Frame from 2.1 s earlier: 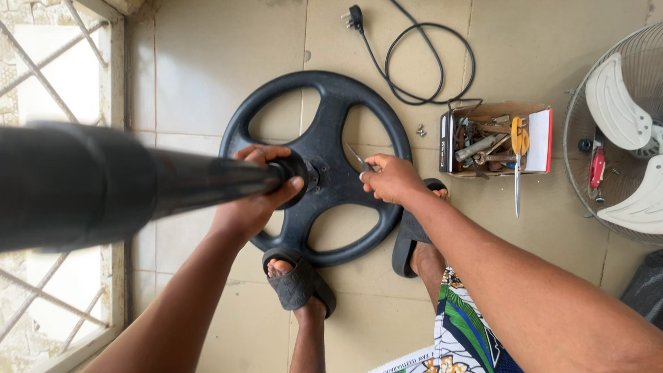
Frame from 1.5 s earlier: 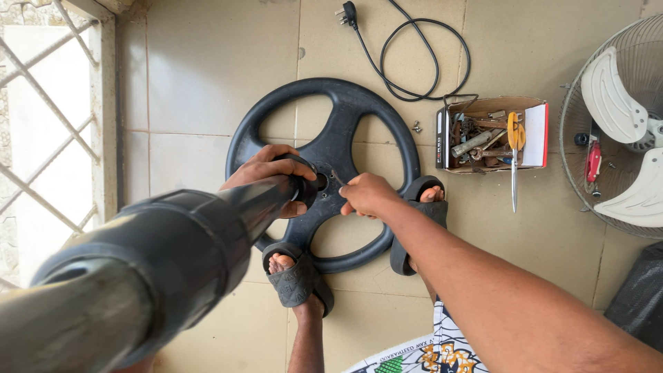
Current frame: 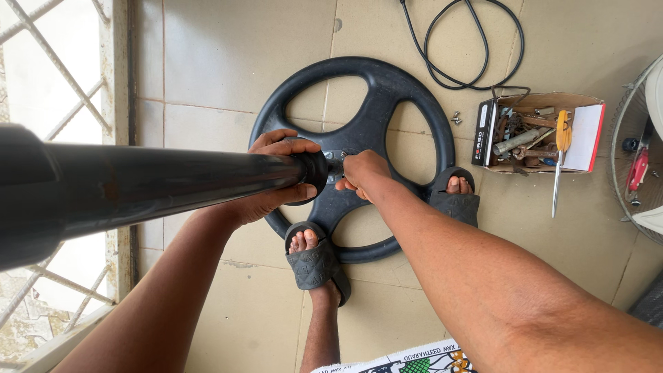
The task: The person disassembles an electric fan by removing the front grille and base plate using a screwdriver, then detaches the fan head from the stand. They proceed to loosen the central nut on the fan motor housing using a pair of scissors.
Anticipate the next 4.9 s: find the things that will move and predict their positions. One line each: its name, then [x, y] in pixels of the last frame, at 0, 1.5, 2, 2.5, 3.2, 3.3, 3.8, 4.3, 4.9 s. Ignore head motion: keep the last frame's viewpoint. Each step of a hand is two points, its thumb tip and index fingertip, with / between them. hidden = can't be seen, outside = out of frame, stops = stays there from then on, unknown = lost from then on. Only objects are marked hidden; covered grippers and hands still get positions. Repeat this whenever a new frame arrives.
black telescopic fan stand pole: [155, 186] [158, 204] [165, 215] [164, 215] [167, 215] [171, 217] [169, 213] [168, 216] [168, 218]
black-handled screwdriver: [345, 157] hidden hidden [344, 167] [356, 152] [359, 153] [348, 164] [337, 174] [359, 223]
left hand: [322, 197]/[317, 150] [324, 199]/[315, 183] [324, 199]/[317, 182] [324, 202]/[315, 193] [323, 197]/[318, 159] [323, 198]/[317, 164] [325, 199]/[320, 157] [324, 199]/[319, 163] [327, 198]/[316, 155]
right hand: [355, 168]/[347, 174] [346, 164]/[349, 175] [341, 149]/[351, 169] [345, 157]/[356, 167] [345, 139]/[354, 155] [353, 139]/[350, 159] [350, 167]/[359, 168] [345, 153]/[350, 154] [369, 188]/[366, 190]

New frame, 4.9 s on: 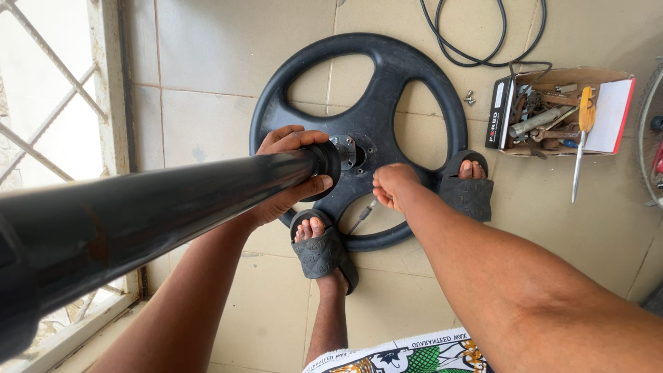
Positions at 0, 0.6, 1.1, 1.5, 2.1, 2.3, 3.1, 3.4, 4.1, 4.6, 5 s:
black telescopic fan stand pole: [166, 207] [186, 175] [198, 183] [174, 208] [135, 200] [143, 232] [143, 217] [143, 214] [142, 212] [137, 217] [134, 202]
black-handled screwdriver: [367, 211] [376, 218] [384, 205] [402, 146] [354, 151] [355, 149] [353, 149] [351, 150] [351, 147] stops
left hand: [334, 185]/[323, 139] [336, 156]/[316, 123] [339, 163]/[320, 130] [330, 172]/[303, 143] [319, 165]/[294, 138] [322, 175]/[297, 147] [323, 174]/[294, 146] [322, 172]/[293, 144] [321, 170]/[291, 146] stops
right hand: [376, 176]/[374, 177] [384, 203]/[380, 214] [394, 193]/[388, 207] [386, 142]/[381, 156] [369, 162]/[364, 173] [366, 159]/[364, 172] [360, 157]/[363, 174] [357, 158]/[362, 170] [365, 144]/[365, 147] [371, 145]/[369, 142] [366, 155]/[365, 148]

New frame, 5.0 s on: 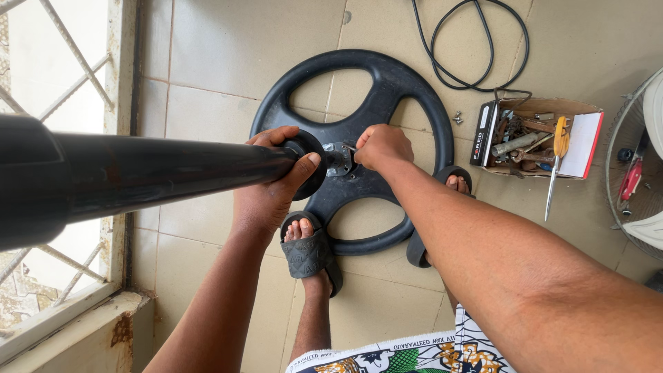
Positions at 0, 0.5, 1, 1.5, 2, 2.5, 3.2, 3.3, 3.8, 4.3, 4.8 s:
black telescopic fan stand pole: [155, 171] [185, 188] [175, 191] [177, 191] [177, 189] [172, 178] [165, 122] [175, 116] [190, 105] [179, 175] [189, 153]
black-handled screwdriver: [352, 148] [349, 151] [350, 149] [347, 147] [354, 152] [361, 155] [356, 133] [350, 133] [343, 140] [345, 148] [372, 122]
left hand: [319, 159]/[297, 136] [336, 165]/[311, 135] [334, 164]/[310, 137] [333, 163]/[310, 135] [333, 162]/[308, 135] [333, 161]/[310, 133] [336, 151]/[319, 121] [335, 149]/[317, 121] [337, 146]/[319, 119] [335, 158]/[316, 132] [337, 152]/[317, 128]
right hand: [361, 160]/[360, 153] [360, 162]/[359, 156] [363, 157]/[361, 156] [356, 154]/[365, 152] [364, 149]/[369, 147] [374, 166]/[374, 150] [351, 145]/[358, 145] [350, 145]/[358, 145] [341, 150]/[351, 145] [351, 155]/[347, 150] [374, 138]/[375, 137]

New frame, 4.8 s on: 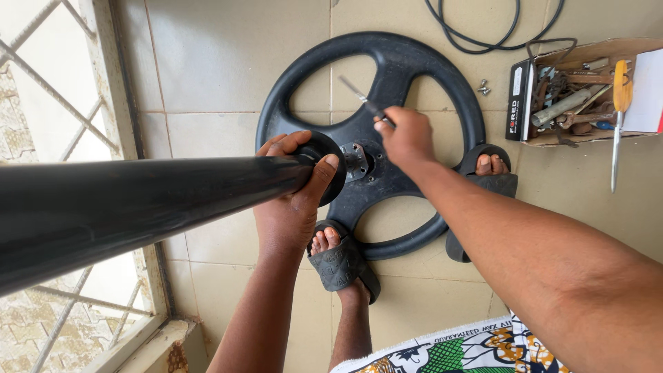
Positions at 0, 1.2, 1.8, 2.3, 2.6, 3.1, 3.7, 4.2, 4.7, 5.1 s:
black telescopic fan stand pole: [171, 199] [166, 226] hidden hidden hidden hidden hidden hidden hidden hidden
black-handled screwdriver: [374, 109] [579, 20] hidden hidden hidden hidden hidden hidden hidden hidden
left hand: [334, 158]/[307, 135] [438, 205]/[395, 152] unknown
right hand: [379, 126]/[381, 124] [583, 45]/[556, 63] unknown

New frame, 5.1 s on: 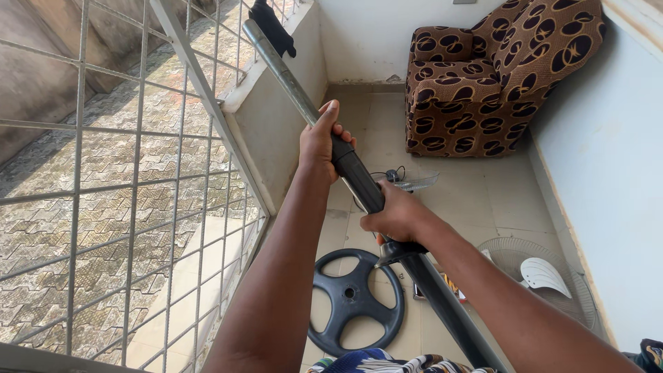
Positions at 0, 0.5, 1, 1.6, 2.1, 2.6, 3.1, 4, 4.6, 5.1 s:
black telescopic fan stand pole: [375, 205] [377, 209] [380, 203] [397, 192] [395, 206] [395, 212] [404, 205] [395, 213] [401, 207] [411, 204]
black-handled screwdriver: [396, 177] [415, 181] [433, 185] [423, 185] [422, 193] [423, 192] [424, 191] [411, 200] [421, 195] [431, 189]
left hand: [335, 102]/[335, 105] [329, 121]/[327, 122] [301, 83]/[309, 103] [326, 77]/[344, 78] [337, 85]/[345, 110] [355, 120]/[358, 137] [347, 106]/[356, 103] [337, 116]/[345, 110] [352, 116]/[359, 104] [366, 115]/[367, 105]
right hand: [365, 229]/[376, 198] [357, 230]/[376, 204] [409, 184]/[405, 197] [399, 186]/[367, 198] [378, 223]/[383, 227] [386, 226]/[397, 223] [394, 221]/[390, 221] [380, 232]/[380, 231] [395, 224]/[391, 224] [402, 221]/[401, 220]

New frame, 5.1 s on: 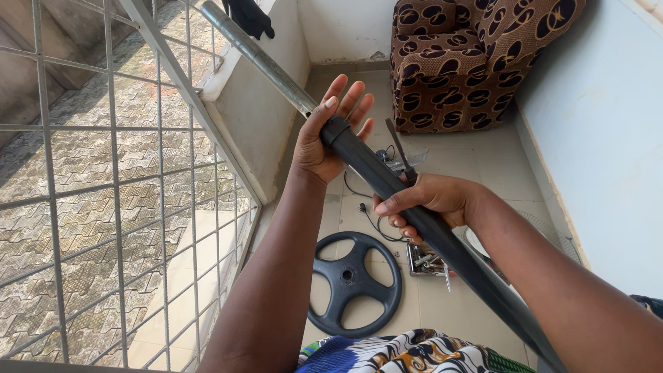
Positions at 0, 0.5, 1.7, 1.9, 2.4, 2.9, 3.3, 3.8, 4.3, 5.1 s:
black telescopic fan stand pole: [388, 189] [407, 180] [402, 187] [399, 187] [389, 184] [392, 182] [374, 178] [390, 184] [362, 176] [407, 183]
black-handled screwdriver: [408, 171] [411, 164] [415, 169] [412, 171] [395, 160] [401, 158] [393, 173] [404, 170] [389, 182] [419, 168]
left hand: [333, 98]/[335, 87] [352, 112]/[349, 105] [354, 117]/[356, 117] [356, 118]/[357, 120] [336, 101]/[335, 106] [337, 111]/[338, 109] [337, 103]/[330, 123] [341, 123]/[333, 119] [323, 111]/[319, 130] [336, 133]/[334, 117]
right hand: [380, 207]/[380, 206] [381, 202]/[396, 199] [382, 207]/[392, 205] [380, 212]/[395, 212] [379, 159]/[374, 196] [384, 153]/[383, 191] [367, 174]/[387, 201] [382, 165]/[387, 197] [360, 187]/[383, 196] [392, 160]/[404, 194]

